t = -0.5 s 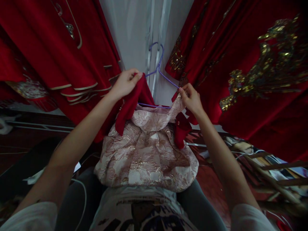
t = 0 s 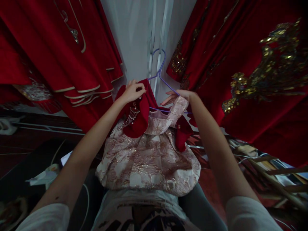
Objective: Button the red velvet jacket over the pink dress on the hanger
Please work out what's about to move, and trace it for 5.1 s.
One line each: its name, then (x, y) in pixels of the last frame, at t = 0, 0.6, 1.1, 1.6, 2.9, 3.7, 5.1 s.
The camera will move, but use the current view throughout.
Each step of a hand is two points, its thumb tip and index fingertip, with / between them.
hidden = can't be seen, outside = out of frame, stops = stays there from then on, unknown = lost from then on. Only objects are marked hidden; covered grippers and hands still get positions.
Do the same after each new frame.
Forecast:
red velvet jacket: (141, 108) (150, 100) (153, 100) (153, 105) (154, 106) stops
left hand: (145, 90)/(143, 92) (144, 92)/(143, 92) (147, 94)/(146, 94) (147, 94)/(145, 93) (155, 114)/(153, 110) (154, 113)/(154, 110) (148, 118)/(149, 116)
right hand: (165, 95)/(166, 103) (185, 93)/(184, 88) (192, 101)/(193, 95) (155, 108)/(157, 105) (158, 110)/(157, 107) (156, 111)/(157, 107) (165, 127)/(168, 123)

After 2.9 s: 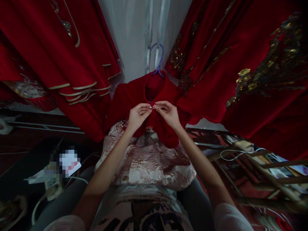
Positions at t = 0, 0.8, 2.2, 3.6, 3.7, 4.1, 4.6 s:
left hand: (153, 112)/(151, 107) (152, 110)/(152, 107) (146, 115)/(147, 113) (139, 114)/(138, 112) stops
right hand: (156, 107)/(156, 104) (154, 108)/(155, 104) (163, 124)/(167, 120) (140, 114)/(141, 109) (140, 114)/(141, 109) stops

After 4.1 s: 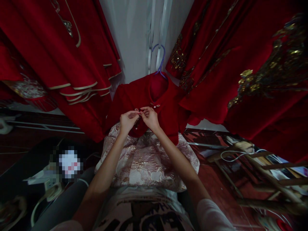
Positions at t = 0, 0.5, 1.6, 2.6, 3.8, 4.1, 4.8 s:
left hand: (139, 115)/(139, 113) (139, 114)/(138, 113) (139, 132)/(141, 129) (140, 131)/(140, 128) (141, 131)/(141, 130) (140, 124)/(140, 122) (139, 113)/(140, 112)
right hand: (141, 112)/(141, 109) (141, 112)/(140, 111) (145, 140)/(147, 133) (143, 127)/(142, 126) (143, 132)/(145, 130) (145, 134)/(148, 132) (151, 137)/(153, 135)

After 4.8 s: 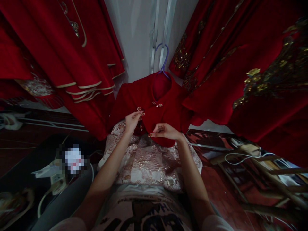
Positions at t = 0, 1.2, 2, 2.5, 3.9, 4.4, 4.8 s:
pink brocade dress: (149, 158) (149, 158) (149, 158) (150, 149) stops
red velvet jacket: (153, 107) (156, 108) (154, 93) (154, 93) (155, 112) (123, 118) (123, 118)
left hand: (141, 112)/(142, 111) (160, 105)/(159, 107) unknown
right hand: (153, 136)/(155, 134) (162, 131)/(161, 128) (167, 93)/(177, 93) (178, 88)/(185, 99) (182, 113)/(181, 114) (191, 101)/(191, 101) (202, 102)/(201, 103)

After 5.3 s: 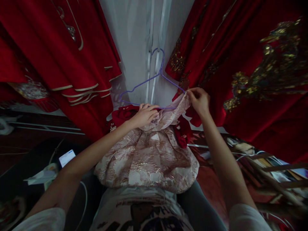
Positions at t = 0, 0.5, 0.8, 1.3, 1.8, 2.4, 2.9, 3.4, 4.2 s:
red velvet jacket: (124, 116) (124, 116) (124, 116) (124, 116) (124, 116) (121, 121) (129, 115) (143, 106) (149, 100)
left hand: (157, 115)/(158, 116) (142, 100)/(143, 103) (116, 96)/(116, 102) (116, 92)/(117, 99) (128, 85)/(132, 90) (124, 107)/(124, 106) unknown
right hand: (189, 92)/(188, 92) (184, 88)/(183, 88) (184, 87)/(184, 90) (183, 88)/(182, 89) (181, 88)/(182, 92) (182, 88)/(184, 92) (182, 89)/(183, 92) (181, 88)/(183, 94) (173, 94)/(174, 95)

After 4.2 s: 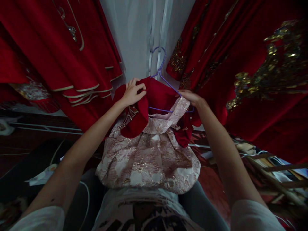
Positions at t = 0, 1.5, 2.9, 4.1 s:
red velvet jacket: (150, 101) (154, 103) (154, 107) (155, 107)
left hand: (144, 92)/(144, 91) (148, 107)/(147, 106) (155, 114)/(152, 109) (156, 110)/(156, 108)
right hand: (175, 94)/(175, 95) (164, 110)/(165, 109) (158, 109)/(159, 107) (157, 109)/(158, 105)

